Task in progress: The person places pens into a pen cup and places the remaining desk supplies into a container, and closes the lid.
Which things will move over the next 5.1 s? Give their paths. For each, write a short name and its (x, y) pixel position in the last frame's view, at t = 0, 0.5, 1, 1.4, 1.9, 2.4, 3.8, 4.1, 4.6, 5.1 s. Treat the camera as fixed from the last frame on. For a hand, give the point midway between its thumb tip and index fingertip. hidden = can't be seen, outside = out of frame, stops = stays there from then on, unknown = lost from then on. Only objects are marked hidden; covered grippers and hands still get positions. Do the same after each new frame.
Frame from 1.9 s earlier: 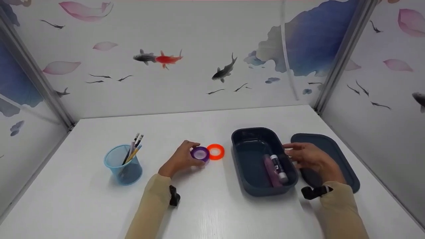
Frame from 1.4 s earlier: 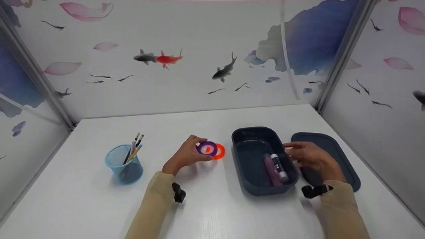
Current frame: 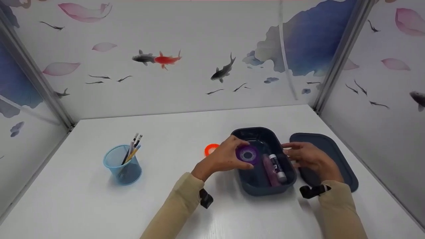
purple tape roll: (248, 155) (255, 163) (257, 167) (259, 171) (256, 176) stops
left hand: (254, 156) (261, 165) (263, 168) (264, 171) (264, 167) (259, 155) (218, 143) (218, 143) (218, 147) (218, 151)

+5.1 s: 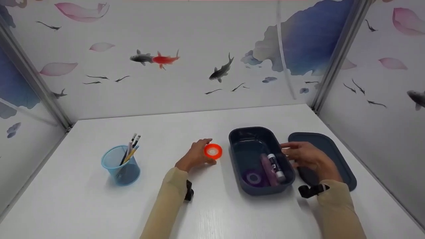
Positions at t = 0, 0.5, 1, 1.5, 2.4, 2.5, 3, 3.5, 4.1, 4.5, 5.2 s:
orange tape roll: (212, 151) (212, 151) (212, 152) (208, 150) (221, 150) (223, 150) (235, 155) (250, 162) (253, 170) (254, 170) (258, 181)
left hand: (217, 151) (217, 149) (216, 150) (212, 150) (226, 152) (228, 152) (241, 157) (254, 163) (259, 171) (259, 171) (256, 158)

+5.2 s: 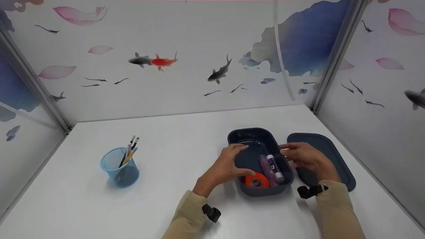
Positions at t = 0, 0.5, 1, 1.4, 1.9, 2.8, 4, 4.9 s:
left hand: (254, 160) (244, 153) (213, 143) (193, 123) (185, 111) (228, 119) (236, 138) (235, 150)
right hand: (281, 149) (281, 149) (282, 148) (282, 135) (284, 117) (327, 141) (344, 159) (339, 152)

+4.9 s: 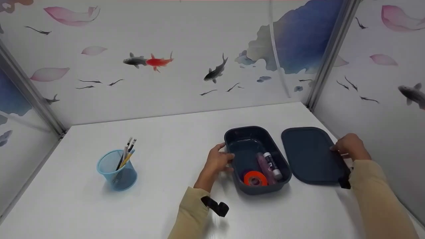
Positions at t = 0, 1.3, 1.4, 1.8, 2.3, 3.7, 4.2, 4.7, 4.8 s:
dark blue container lid: (315, 155) (312, 143) (314, 138) (318, 123) (298, 119) (268, 135) (261, 141) (259, 148) (259, 149)
left hand: (233, 149) (232, 149) (232, 149) (232, 149) (233, 149) (228, 141) (233, 135) (234, 143) (234, 144)
right hand: (336, 148) (330, 125) (334, 121) (345, 110) (328, 113) (293, 127) (284, 131) (279, 136) (278, 137)

